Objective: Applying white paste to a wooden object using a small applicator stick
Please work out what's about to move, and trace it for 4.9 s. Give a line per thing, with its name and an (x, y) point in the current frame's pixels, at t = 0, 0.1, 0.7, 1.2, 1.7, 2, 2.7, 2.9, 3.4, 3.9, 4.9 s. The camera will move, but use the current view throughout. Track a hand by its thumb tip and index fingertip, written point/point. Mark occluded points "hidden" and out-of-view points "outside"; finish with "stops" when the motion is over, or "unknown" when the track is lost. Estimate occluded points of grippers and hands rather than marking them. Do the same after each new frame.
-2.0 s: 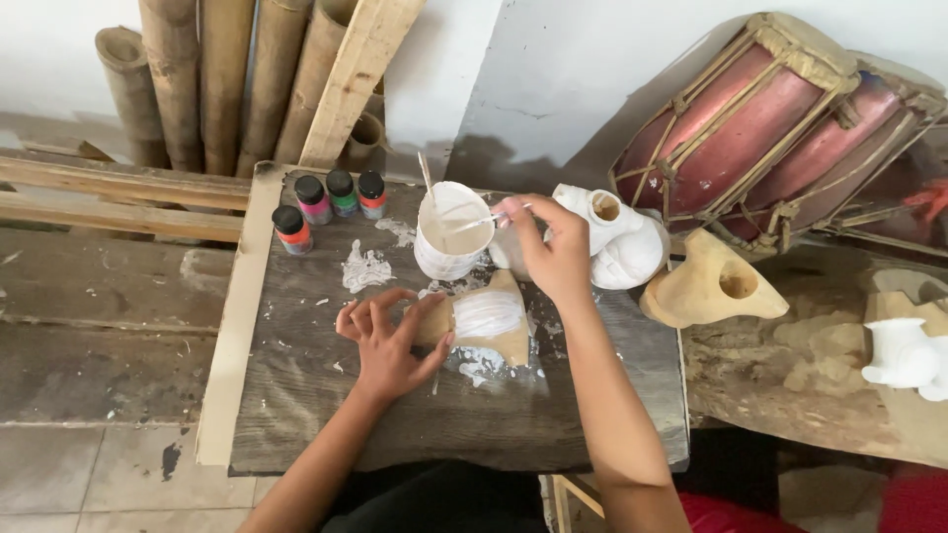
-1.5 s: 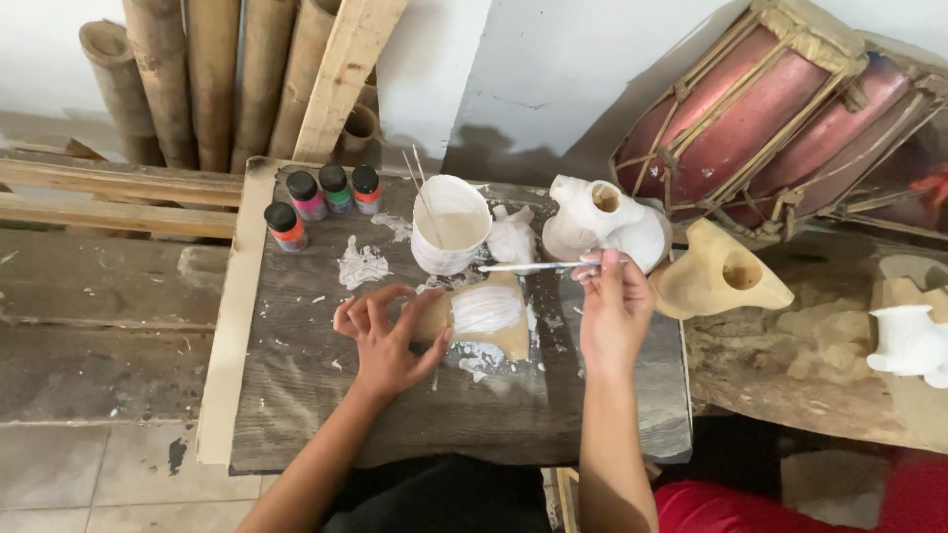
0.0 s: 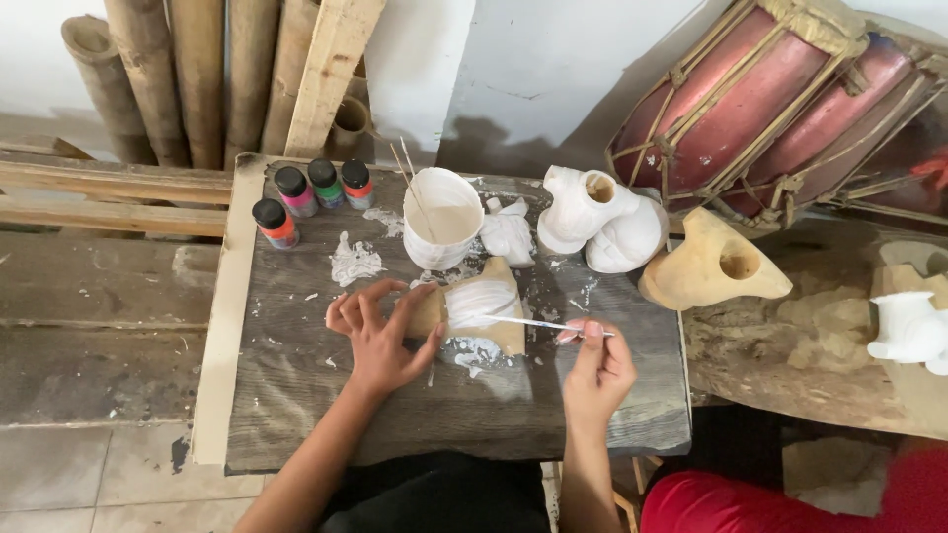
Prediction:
thin white applicator stick: (542, 324) (560, 325) (549, 325) (528, 331) (521, 328) (577, 320) (547, 331) (524, 332) (544, 331) (568, 314) (538, 326)
right hand: (596, 321)/(572, 327) (611, 322)/(587, 326) (597, 327)/(573, 328) (572, 333)/(549, 337) (563, 335)/(543, 335) (620, 333)/(599, 331) (587, 344)/(568, 339) (555, 343)/(541, 335) (585, 341)/(567, 336) (618, 323)/(595, 325) (583, 335)/(557, 339)

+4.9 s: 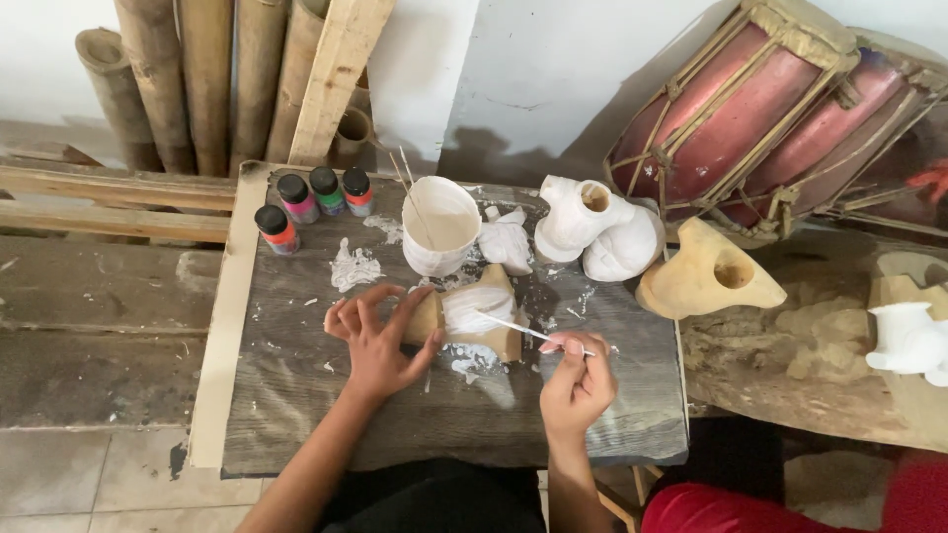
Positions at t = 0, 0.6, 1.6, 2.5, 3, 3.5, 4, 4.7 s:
thin white applicator stick: (533, 332) (543, 334) (532, 330) (475, 228) (458, 217) (489, 215) (556, 273) (544, 310)
right hand: (577, 342)/(552, 345) (586, 344)/(566, 341) (574, 339)/(551, 339) (481, 225)/(473, 225) (459, 220)/(465, 225) (519, 192)/(500, 205) (617, 264)/(598, 270) (602, 305)/(575, 310)

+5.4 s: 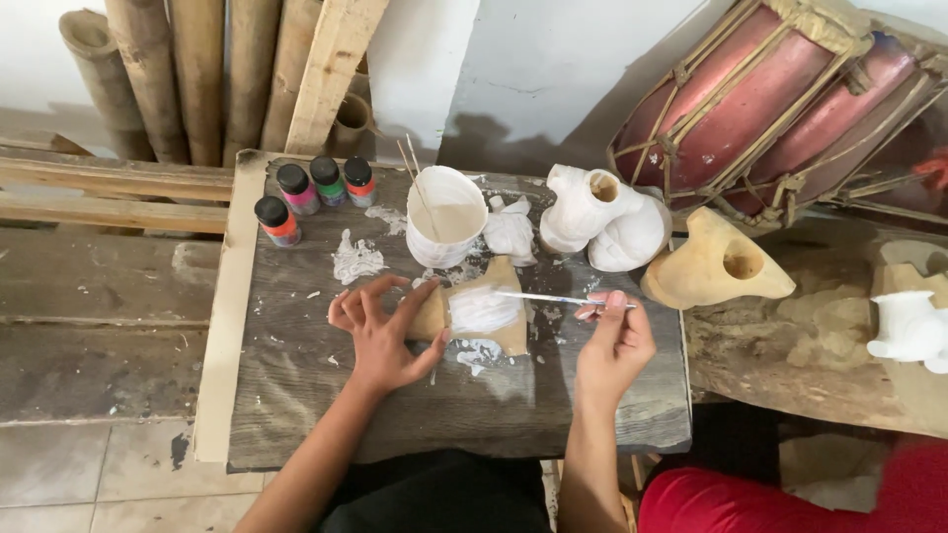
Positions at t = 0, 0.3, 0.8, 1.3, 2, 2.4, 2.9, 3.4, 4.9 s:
thin white applicator stick: (564, 299) (550, 297) (555, 297) (548, 297) (559, 308) (570, 301) (583, 295) (565, 289) (564, 285)
right hand: (623, 294)/(592, 298) (606, 284)/(577, 294) (614, 283)/(582, 295) (601, 281)/(574, 296) (616, 293)/(588, 307) (622, 287)/(592, 300) (640, 285)/(611, 296) (620, 278)/(591, 290) (617, 273)/(587, 285)

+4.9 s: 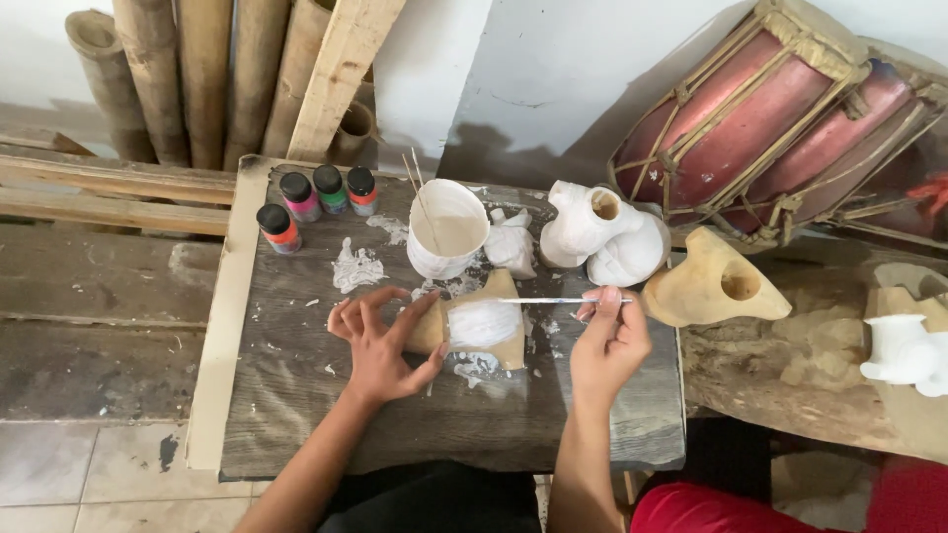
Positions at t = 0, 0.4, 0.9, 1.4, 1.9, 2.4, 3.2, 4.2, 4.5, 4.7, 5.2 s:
thin white applicator stick: (564, 301) (555, 300) (569, 305) (585, 313) (572, 309) (530, 278) (567, 310) stops
left hand: (448, 349)/(437, 300) (447, 350)/(435, 301) (442, 364)/(435, 305) (434, 375)/(431, 317) (439, 369)/(434, 310) (445, 346)/(437, 298) (395, 304)/(413, 281) (389, 303)/(410, 299) stops
right hand: (617, 290)/(587, 301) (603, 287)/(575, 300) (622, 296)/(592, 307) (645, 307)/(613, 318) (628, 295)/(596, 308) (562, 266)/(548, 287) (614, 304)/(601, 310) stops

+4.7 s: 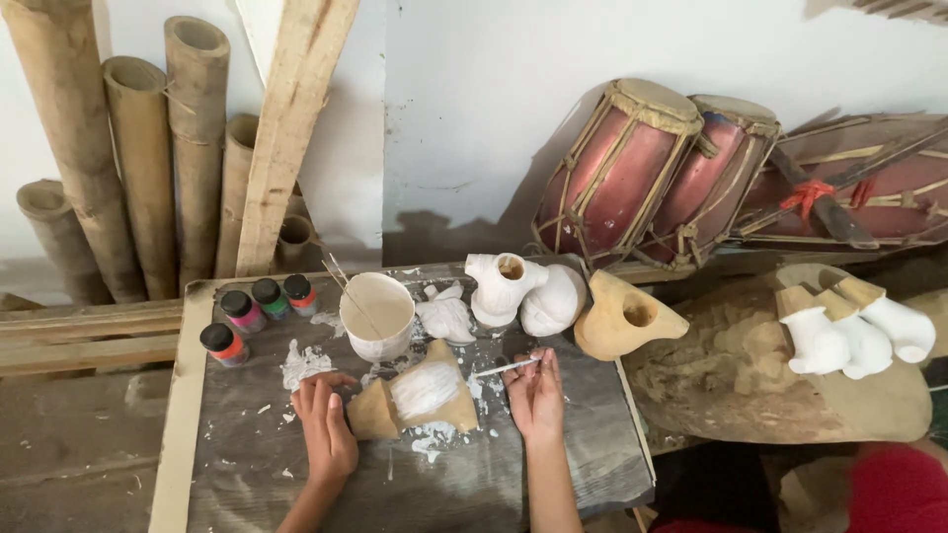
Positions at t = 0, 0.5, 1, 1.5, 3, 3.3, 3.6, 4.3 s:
left hand: (328, 399)/(354, 386) (324, 397)/(354, 385) (326, 397)/(353, 385) (316, 396)/(345, 385) (330, 392)/(342, 388) (331, 392)/(344, 388) (328, 394)/(337, 387) (382, 381)/(299, 339)

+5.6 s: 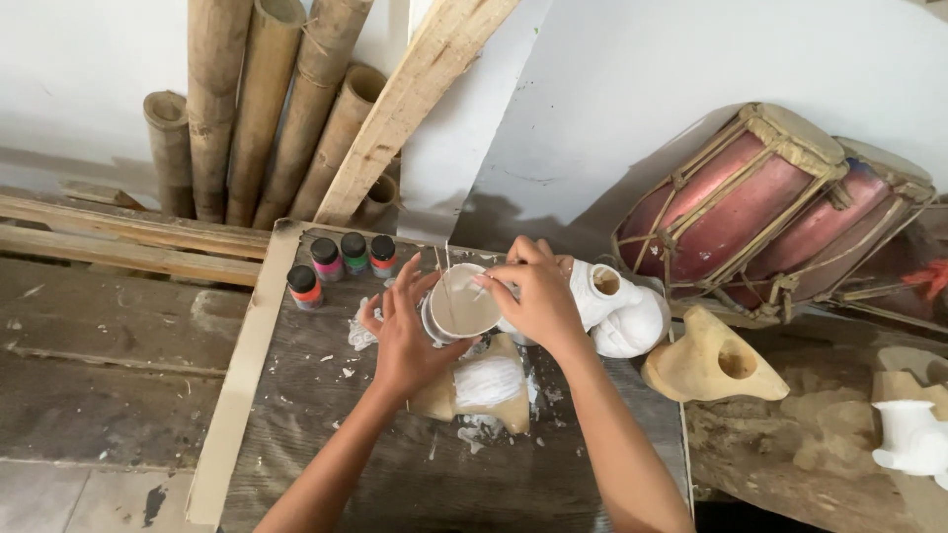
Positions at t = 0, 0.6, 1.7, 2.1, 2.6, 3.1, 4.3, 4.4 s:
thin white applicator stick: (486, 287) (494, 297) (500, 316) (523, 325) (561, 361) (537, 404) (529, 423) (512, 426)
left hand: (472, 344)/(411, 259) (481, 356)/(434, 268) (469, 358)/(439, 277) (477, 352)/(425, 262) (447, 352)/(415, 278) (424, 385)/(402, 336) (435, 390)/(432, 351) (435, 392)/(434, 354)
right hand: (484, 286)/(488, 286) (484, 303)/(492, 308) (498, 312)/(506, 319) (577, 310)/(549, 320) (635, 355)/(613, 359) (607, 400)/(580, 406) (584, 433)/(556, 434) (555, 431)/(533, 434)

